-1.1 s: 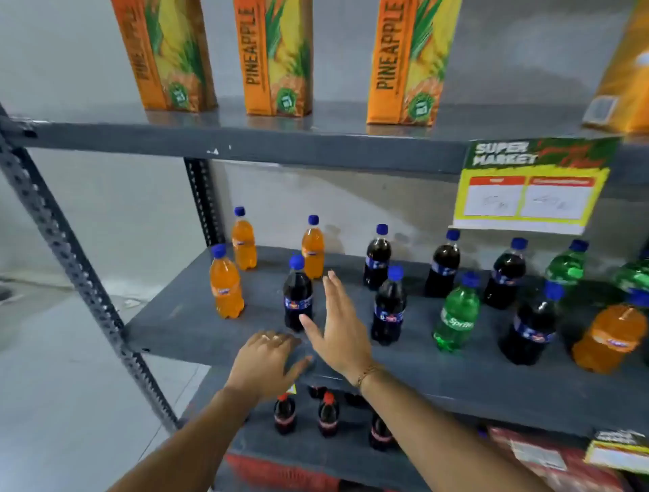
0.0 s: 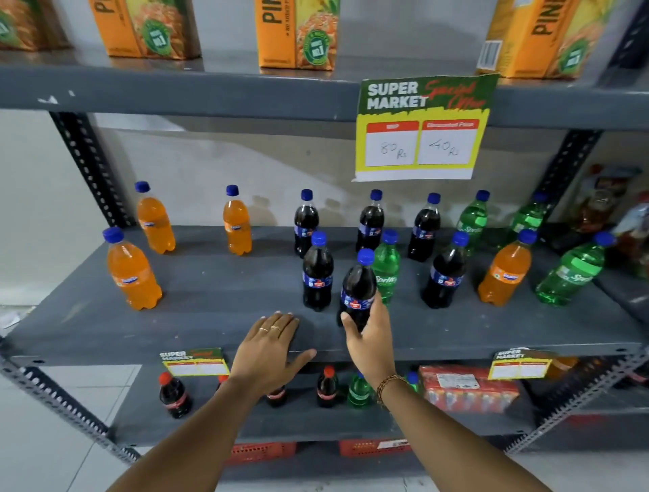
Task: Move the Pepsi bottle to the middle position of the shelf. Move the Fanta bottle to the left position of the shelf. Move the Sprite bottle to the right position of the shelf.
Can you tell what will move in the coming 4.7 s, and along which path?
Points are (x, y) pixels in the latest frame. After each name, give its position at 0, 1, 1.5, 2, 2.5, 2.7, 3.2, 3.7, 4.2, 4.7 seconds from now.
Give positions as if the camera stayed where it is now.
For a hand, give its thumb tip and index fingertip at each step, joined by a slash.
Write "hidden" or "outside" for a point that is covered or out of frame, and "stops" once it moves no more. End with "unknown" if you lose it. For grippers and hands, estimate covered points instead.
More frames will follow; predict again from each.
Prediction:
orange Fanta bottle: (506, 271) (505, 277) (396, 339) (228, 280) (232, 271) stops
green Sprite bottle: (385, 267) (385, 267) (385, 267) (385, 267) (385, 267) (385, 267) (385, 269) (472, 292) (511, 271) (511, 282)
left hand: (312, 345)/(288, 331) (331, 345)/(297, 330) (273, 344)/(254, 329) (208, 346)/(201, 339) (220, 355)/(204, 337) (263, 357)/(254, 342) (318, 348)/(295, 326) (318, 344)/(294, 329) (319, 343)/(296, 325) (325, 309)/(299, 292)
right hand: (341, 313)/(367, 287) (475, 295)/(498, 286) (368, 338)/(388, 327) (208, 303)/(238, 281) (219, 301)/(257, 281) (306, 295)/(332, 284) (368, 291)/(383, 273) (458, 305)/(490, 295) (500, 289)/(535, 281) (335, 320)/(364, 287)

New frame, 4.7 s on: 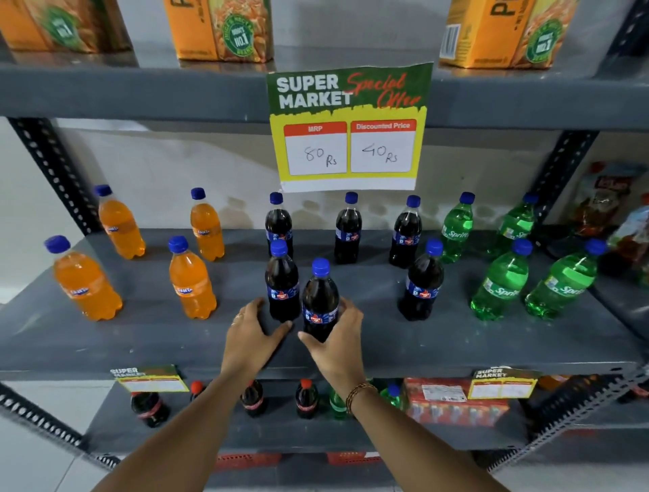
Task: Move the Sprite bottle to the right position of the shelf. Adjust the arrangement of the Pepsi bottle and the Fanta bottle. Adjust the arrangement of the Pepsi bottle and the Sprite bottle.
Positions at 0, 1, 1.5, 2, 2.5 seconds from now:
Pepsi bottle with blue cap: (320, 301) (350, 281) stops
left hand: (290, 321)/(265, 302) (276, 299)/(246, 284) (110, 307)/(56, 306) (110, 305)/(85, 294) (281, 304)/(278, 308)
right hand: (298, 334)/(332, 299) (320, 304)/(366, 287) (174, 315)/(205, 281) (181, 312)/(223, 279) (363, 318)/(370, 322)

